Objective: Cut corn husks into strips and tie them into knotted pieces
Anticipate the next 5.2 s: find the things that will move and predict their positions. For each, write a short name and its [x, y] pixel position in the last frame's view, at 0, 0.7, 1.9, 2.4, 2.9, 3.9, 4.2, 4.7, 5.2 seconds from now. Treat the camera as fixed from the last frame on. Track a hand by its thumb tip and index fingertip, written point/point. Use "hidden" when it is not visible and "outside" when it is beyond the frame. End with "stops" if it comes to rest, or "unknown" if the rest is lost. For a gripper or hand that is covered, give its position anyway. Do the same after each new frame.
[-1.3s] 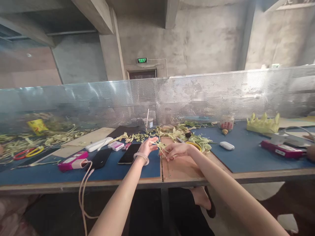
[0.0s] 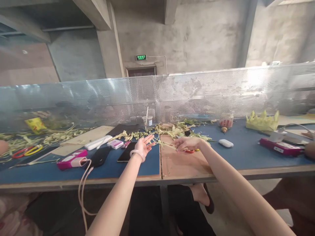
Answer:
left hand: [145, 138]/[152, 135] [146, 138]/[153, 135] [155, 140]/[159, 137] [157, 139]/[157, 135] [163, 146]/[163, 139] [162, 148]/[162, 146] [163, 149]/[163, 147] [161, 145]/[161, 143] [161, 145]/[160, 143]
right hand: [179, 152]/[170, 147] [180, 151]/[172, 146] [166, 149]/[164, 146] [162, 147]/[164, 147] [163, 144]/[163, 149] [166, 140]/[167, 145] [167, 138]/[168, 144] [163, 142]/[166, 142] [164, 147]/[165, 148]

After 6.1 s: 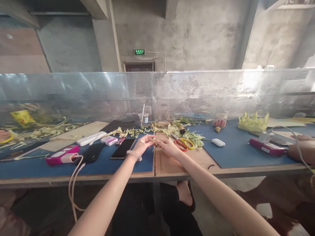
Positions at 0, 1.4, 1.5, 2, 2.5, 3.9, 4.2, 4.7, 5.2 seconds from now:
pale green corn husk strip: [155, 140] [157, 141] [157, 141] [156, 141] [156, 138] [157, 134] [158, 135] stops
left hand: [155, 142]/[156, 138] [156, 143]/[156, 144] [156, 142]/[155, 144] [154, 141]/[153, 143] [152, 139]/[151, 135] [157, 132]/[159, 131] [158, 133]/[159, 134] [159, 133]/[158, 135] [162, 137]/[159, 135]
right hand: [157, 141]/[156, 147] [159, 138]/[159, 140] stops

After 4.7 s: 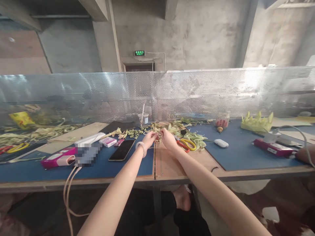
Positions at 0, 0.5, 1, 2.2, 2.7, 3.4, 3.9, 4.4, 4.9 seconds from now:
right hand: [161, 132]/[160, 134] [161, 132]/[160, 133] [163, 132]/[161, 133] [164, 132]/[162, 128] [164, 132]/[162, 129] [157, 138]/[159, 129] [158, 139]/[156, 130] [158, 136]/[158, 134] [160, 132]/[161, 135]

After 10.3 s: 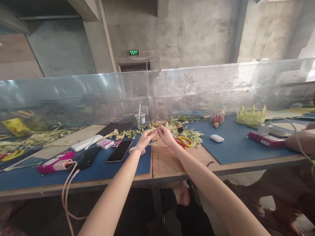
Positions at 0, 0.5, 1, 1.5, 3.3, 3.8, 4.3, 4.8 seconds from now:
pale green corn husk strip: [156, 134] [156, 134] [153, 133] [152, 134] [153, 133] [156, 136] [165, 140] [164, 139]
left hand: [156, 133]/[157, 134] [157, 136]/[159, 136] [153, 131]/[154, 133] [152, 130]/[154, 133] [152, 130]/[155, 132] [155, 130]/[157, 133] [163, 144]/[162, 145] [160, 143]/[160, 142]

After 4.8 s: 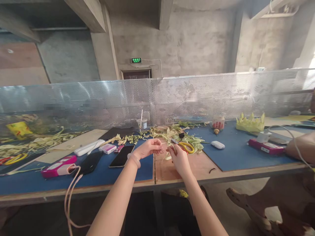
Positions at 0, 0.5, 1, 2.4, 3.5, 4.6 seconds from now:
left hand: [163, 149]/[163, 147] [165, 149]/[165, 149] [165, 147]/[165, 147] [167, 149]/[166, 150] [168, 150]/[169, 145] [165, 145]/[164, 144]
right hand: [170, 148]/[170, 152] [168, 149]/[168, 155] [168, 150]/[166, 154] [165, 154]/[169, 149] [174, 146]/[173, 153] [172, 151]/[171, 154]

